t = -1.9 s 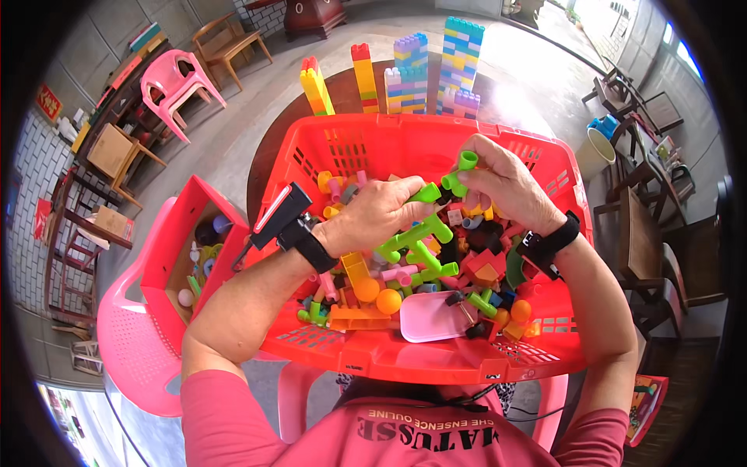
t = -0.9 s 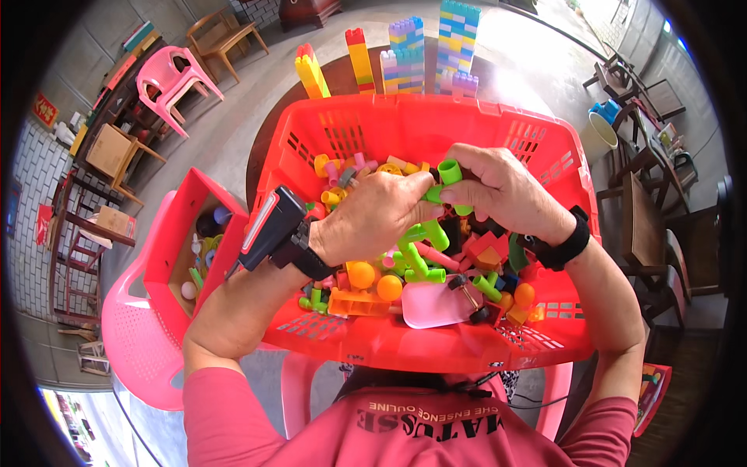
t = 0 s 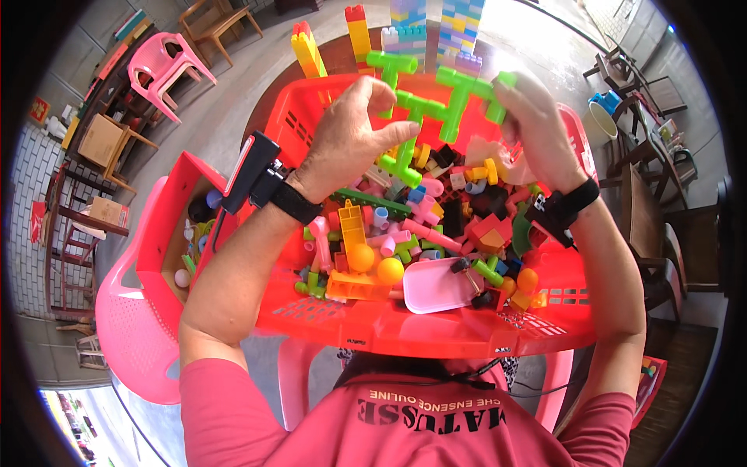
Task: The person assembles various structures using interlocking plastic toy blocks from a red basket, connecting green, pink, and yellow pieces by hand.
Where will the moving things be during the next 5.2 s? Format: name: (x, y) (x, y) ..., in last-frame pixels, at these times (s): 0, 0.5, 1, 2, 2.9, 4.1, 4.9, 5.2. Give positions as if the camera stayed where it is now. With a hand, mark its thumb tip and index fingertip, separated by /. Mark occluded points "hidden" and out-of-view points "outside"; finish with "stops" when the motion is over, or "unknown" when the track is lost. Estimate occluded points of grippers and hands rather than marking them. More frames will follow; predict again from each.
green branching pipe assembly: (420, 107) (421, 106) (382, 74) (357, 63) (368, 74) (360, 70) (355, 60) (370, 67)
green T-shaped pipe piece: (497, 96) (503, 94) (451, 37) (409, 17) (437, 29) (427, 19) (432, 6) (461, 14)
pink cross pipe connector: (425, 210) (425, 210) (425, 210) (429, 172) (441, 155) (445, 141) (442, 154) (448, 156)
left hand: (416, 125)/(388, 101) (392, 99)/(389, 93) (388, 87)/(410, 99) (363, 81)/(388, 77) (373, 85)/(390, 99) (366, 80)/(386, 116) (362, 75)/(386, 98) (386, 92)/(405, 87)
right hand: (498, 84)/(491, 97) (509, 79)/(495, 91) (463, 133)/(454, 131) (450, 173)/(444, 159) (441, 167)/(434, 147) (450, 141)/(454, 130) (450, 162)/(436, 139) (451, 157)/(439, 135)

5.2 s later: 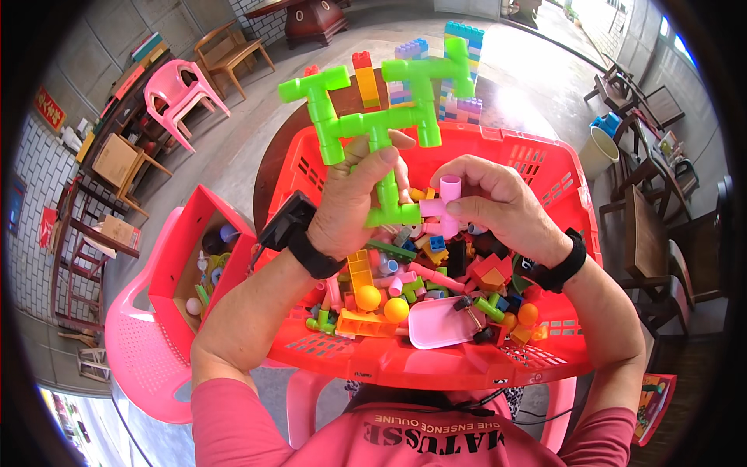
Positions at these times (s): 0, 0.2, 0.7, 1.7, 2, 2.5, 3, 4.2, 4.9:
green branching pipe assembly: (376, 123) (361, 114) (365, 115) (380, 129) (396, 138) (400, 141) (387, 123) (470, 122) (480, 119)
green T-shaped pipe piece: (458, 68) (438, 52) (449, 55) (473, 68) (491, 85) (488, 80) (476, 62) (537, 90) (537, 76)
pink cross pipe connector: (447, 207) (444, 206) (446, 207) (449, 225) (449, 244) (446, 227) (444, 210) (501, 181) (515, 180)
left hand: (390, 148)/(408, 141) (377, 138)/(395, 130) (380, 142)/(399, 135) (395, 161)/(413, 148) (409, 166)/(428, 157) (416, 174)/(430, 164) (402, 152)/(416, 141) (378, 209)/(374, 198) (357, 225)/(372, 223)
right hand: (451, 206)/(440, 185) (444, 208)/(436, 189) (445, 212)/(436, 189) (427, 216)/(442, 205) (430, 218)/(443, 212) (432, 223)/(443, 215) (476, 163)/(458, 169) (502, 129)/(494, 126) (511, 121)/(495, 120)

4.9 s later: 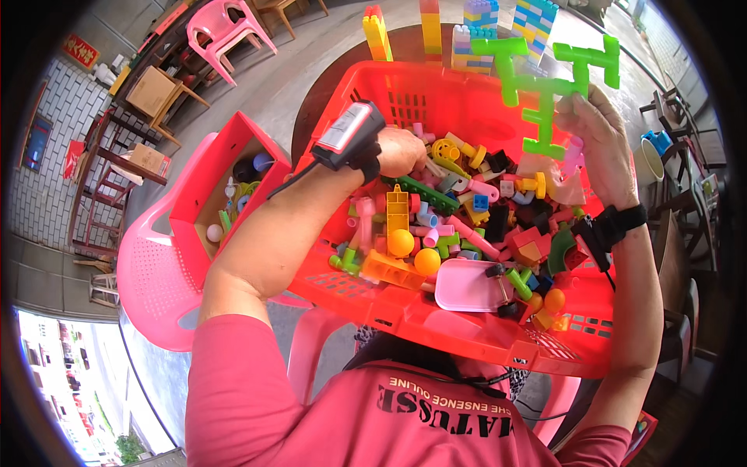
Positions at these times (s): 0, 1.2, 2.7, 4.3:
green branching pipe assembly: (546, 86) (550, 78) (538, 89) (526, 122)
green T-shaped pipe piece: (609, 61) (610, 70) (599, 64) (611, 78)
pink cross pipe connector: (572, 156) (561, 162) (559, 174) (554, 191)
pink cross pipe connector: hidden (469, 139) (474, 123) (486, 151)
left hand: (400, 169)/(415, 170) (471, 130)/(469, 116) (474, 130)/(476, 114) (496, 165)/(497, 140)
right hand: (578, 96)/(561, 92) (584, 94)/(567, 93) (577, 96)/(555, 93) (530, 136)/(536, 99)

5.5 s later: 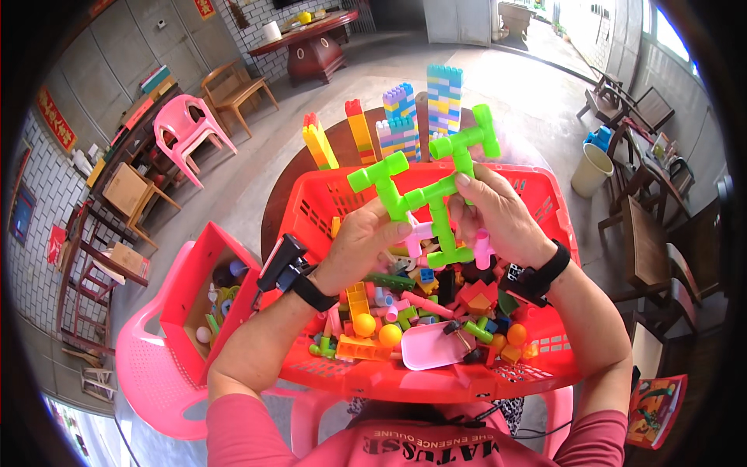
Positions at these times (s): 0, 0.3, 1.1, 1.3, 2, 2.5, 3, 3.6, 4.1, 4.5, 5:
green branching pipe assembly: (434, 194) (431, 193) (444, 171) (437, 181) (440, 176) (429, 180) (422, 185) (437, 227) (435, 233) (434, 241) (464, 196)
green T-shaped pipe piece: (484, 132) (485, 143) (512, 134) (508, 136) (504, 139) (510, 152) (506, 172) (492, 247) (477, 261) (475, 272) (504, 231)
pink cross pipe connector: (482, 250) (474, 260) (478, 249) (470, 246) (457, 248) (442, 258) (423, 265) (395, 275) (389, 281) (384, 291) (411, 249)
pink cross pipe connector: (414, 235) (406, 238) (410, 221) (407, 225) (395, 221) (385, 220) (376, 218) (385, 226) (382, 230) (381, 238) (416, 178)
left hand: (409, 222)/(414, 204) (402, 216)/(407, 207) (416, 223)/(416, 201) (417, 227)/(417, 205) (402, 209)/(405, 195) (393, 204)/(394, 193) (377, 192)/(381, 184) (406, 211)/(406, 208) (406, 216)/(406, 211) (411, 225)/(408, 215) (390, 188)/(391, 172)
right hand: (462, 172)/(445, 184) (459, 178)/(443, 188) (475, 166)/(460, 173) (468, 173)/(452, 177) (467, 171)/(454, 181) (458, 182)/(455, 202) (445, 199)/(446, 218) (458, 218)/(458, 164) (442, 208)/(455, 202) (439, 218)/(452, 209) (481, 159)/(474, 165)

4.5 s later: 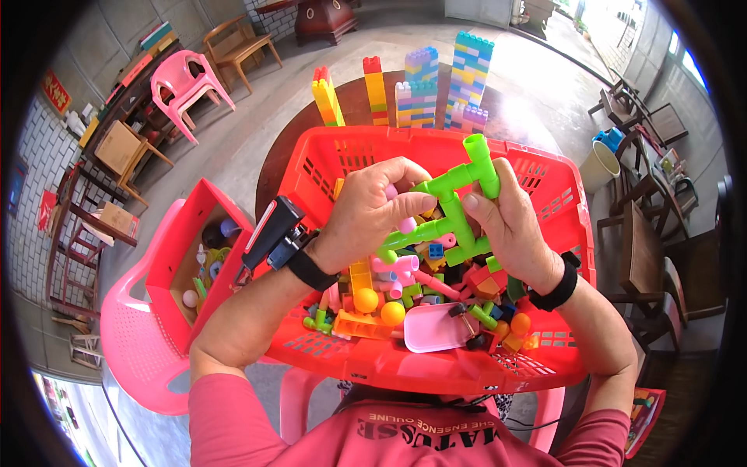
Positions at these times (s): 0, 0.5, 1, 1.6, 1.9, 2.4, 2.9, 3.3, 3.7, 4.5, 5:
green branching pipe assembly: (456, 218) (490, 174) (480, 199) (479, 195) (485, 207) (480, 216) (441, 159) (429, 178) (426, 213) (438, 221) (434, 174)
green T-shaped pipe piece: (497, 257) (528, 216) (518, 248) (513, 240) (506, 247) (494, 253) (489, 206) (492, 188) (494, 203) (503, 202) (507, 156)
pink cross pipe connector: (397, 267) (426, 223) (407, 241) (405, 235) (406, 239) (400, 246) (387, 209) (415, 226) (438, 260) (448, 281) (453, 241)
pink cross pipe connector: (399, 208) (441, 147) (420, 166) (418, 160) (432, 173) (428, 182) (385, 135) (383, 175) (388, 224) (397, 240) (392, 207)
left hand: (436, 198)/(430, 186) (417, 154)/(414, 137) (430, 196)/(425, 185) (432, 194)/(427, 178) (441, 205)/(435, 187) (437, 213)/(435, 187) (397, 155)/(398, 150) (376, 136)/(377, 120) (407, 170)/(411, 156) (412, 184)/(420, 187) (414, 202)/(413, 186)
right hand: (466, 194)/(479, 186) (514, 137)/(503, 143) (490, 172)/(487, 145) (506, 167)/(496, 157) (495, 189)/(499, 182) (482, 197)/(492, 190) (485, 174)/(479, 153) (483, 206)/(483, 187) (482, 219)/(478, 197) (495, 219)/(488, 200) (510, 156)/(513, 134)

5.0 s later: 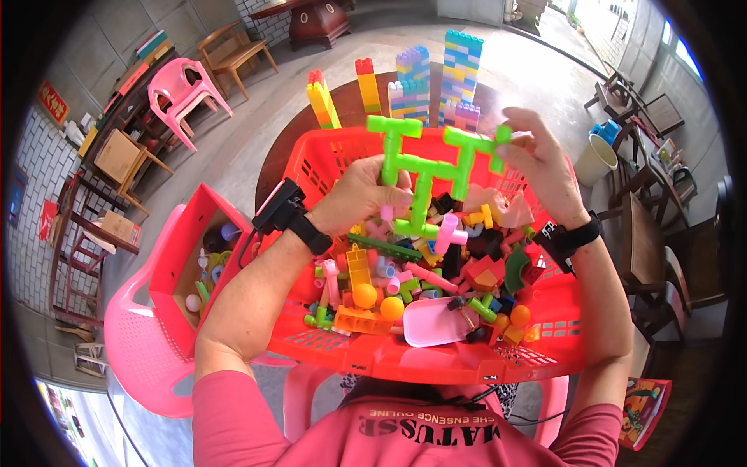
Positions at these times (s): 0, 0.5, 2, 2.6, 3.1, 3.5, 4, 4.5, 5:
green branching pipe assembly: (427, 169) (413, 136) (385, 119) (395, 138) (390, 140) (388, 136) (393, 140) (396, 143) (400, 146)
green T-shaped pipe piece: (498, 148) (475, 93) hidden (451, 106) (443, 111) (438, 103) (450, 107) (455, 110) (460, 114)
pink cross pipe connector: (448, 235) (460, 205) (432, 176) (434, 200) (424, 200) (424, 195) (430, 202) (433, 211) (435, 213)
pink cross pipe connector: (388, 203) (386, 189) (362, 162) (368, 177) (362, 177) (361, 175) (365, 181) stops
pink cross pipe connector: (394, 280) (394, 280) (394, 280) (399, 280) (416, 270) (435, 232) (446, 197) (448, 187) (447, 184)
pink toy wheelbarrow: (438, 321) (438, 321) (438, 321) (438, 321) (436, 304) (435, 294) stops
left hand: (409, 197)/(407, 183) (405, 170)/(399, 162) (358, 124)/(372, 135) (368, 139)/(380, 143) (365, 135)/(376, 131) (359, 133)/(371, 129) (363, 138)/(373, 136) (368, 139)/(378, 138) (369, 142)/(381, 138)
right hand: (501, 149)/(503, 127) (450, 199)/(455, 197) (445, 220)/(452, 213) (407, 299)/(401, 293) (433, 279)/(423, 264) (454, 232)/(430, 202) (461, 198)/(444, 177) (462, 187)/(448, 166) (459, 183)/(449, 162)

